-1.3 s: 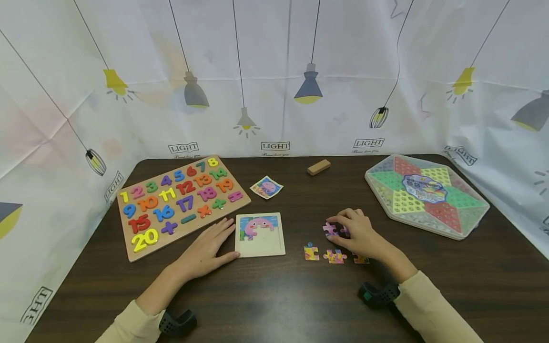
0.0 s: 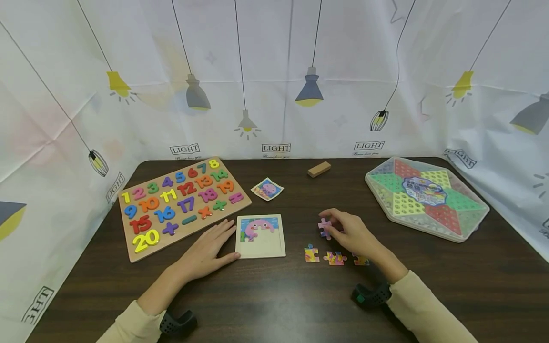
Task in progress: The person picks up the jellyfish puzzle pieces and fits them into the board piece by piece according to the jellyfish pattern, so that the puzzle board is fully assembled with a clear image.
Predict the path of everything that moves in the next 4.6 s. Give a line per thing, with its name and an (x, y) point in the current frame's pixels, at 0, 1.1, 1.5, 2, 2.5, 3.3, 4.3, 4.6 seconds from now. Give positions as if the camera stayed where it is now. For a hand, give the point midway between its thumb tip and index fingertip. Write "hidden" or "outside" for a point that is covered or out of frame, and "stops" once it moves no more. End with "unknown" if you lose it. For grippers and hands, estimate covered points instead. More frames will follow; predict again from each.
pink jellyfish-body jigsaw piece: (325, 229) (279, 228) (266, 228) (260, 229) (259, 229) (258, 231) stops
right hand: (330, 220) (288, 221) (275, 223) (269, 224) (268, 225) (267, 228) (291, 225) (310, 220)

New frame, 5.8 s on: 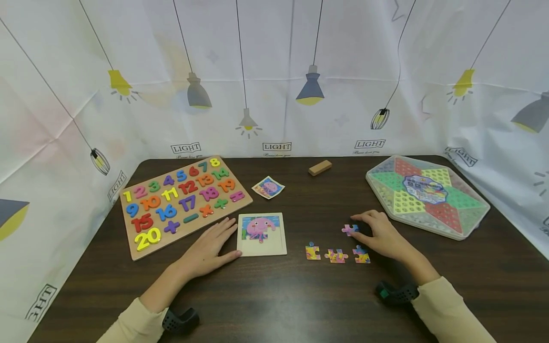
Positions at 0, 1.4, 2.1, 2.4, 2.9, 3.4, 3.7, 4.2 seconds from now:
pink and blue jigsaw piece: (351, 230) (341, 225) (321, 221) (309, 222) (291, 226) (278, 228) (275, 228) (273, 229)
right hand: (358, 225) (346, 221) (326, 218) (314, 219) (297, 222) (285, 225) (282, 225) (279, 226)

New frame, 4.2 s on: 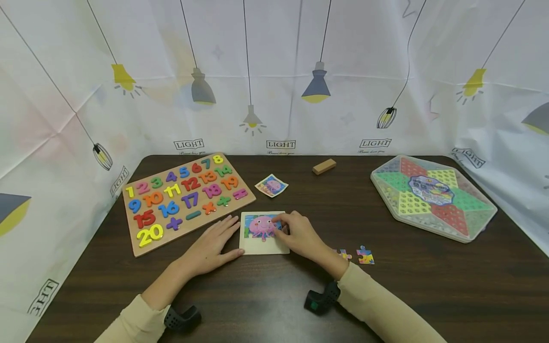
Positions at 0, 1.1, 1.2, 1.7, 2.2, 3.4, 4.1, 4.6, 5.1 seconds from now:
right hand: (282, 225) (283, 229) (283, 229) (286, 230) (303, 234) (332, 251) (327, 253) stops

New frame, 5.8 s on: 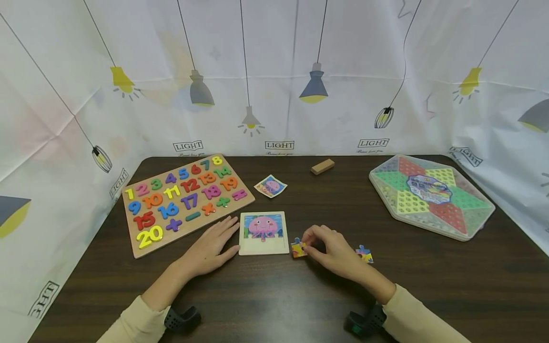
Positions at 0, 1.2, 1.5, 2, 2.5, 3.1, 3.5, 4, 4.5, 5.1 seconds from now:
yellow corner jigsaw piece with blue tab: (298, 249) (260, 241) (255, 242) (250, 243) stops
right hand: (312, 243) (274, 236) (270, 237) (265, 238) stops

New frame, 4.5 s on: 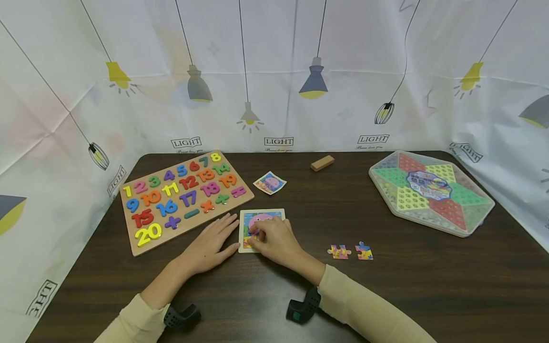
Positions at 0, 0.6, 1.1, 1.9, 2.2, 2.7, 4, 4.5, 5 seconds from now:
yellow and pink tentacle jigsaw piece: (340, 252) (340, 252) (340, 252) (340, 252) (340, 252) (339, 252) (336, 242) (318, 237) (298, 235)
right hand: (259, 236) (262, 236) (282, 235) (315, 238) (327, 244) (340, 251) (340, 235) (323, 230) (302, 228)

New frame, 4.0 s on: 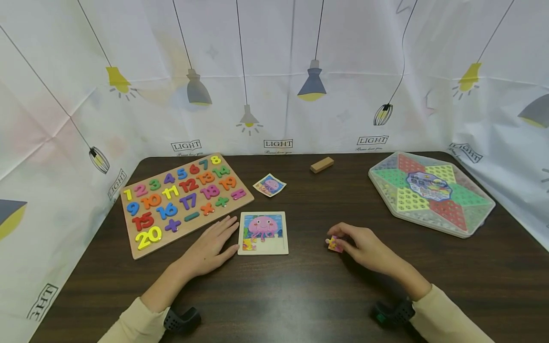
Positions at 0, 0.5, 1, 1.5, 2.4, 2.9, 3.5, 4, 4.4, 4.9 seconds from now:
yellow and pink tentacle jigsaw piece: (335, 244) (317, 238) (298, 237) (277, 240) (262, 243) stops
right hand: (340, 237) (322, 232) (302, 230) (283, 234) (268, 237) (267, 240) (268, 240) (268, 240) (270, 241) (283, 239)

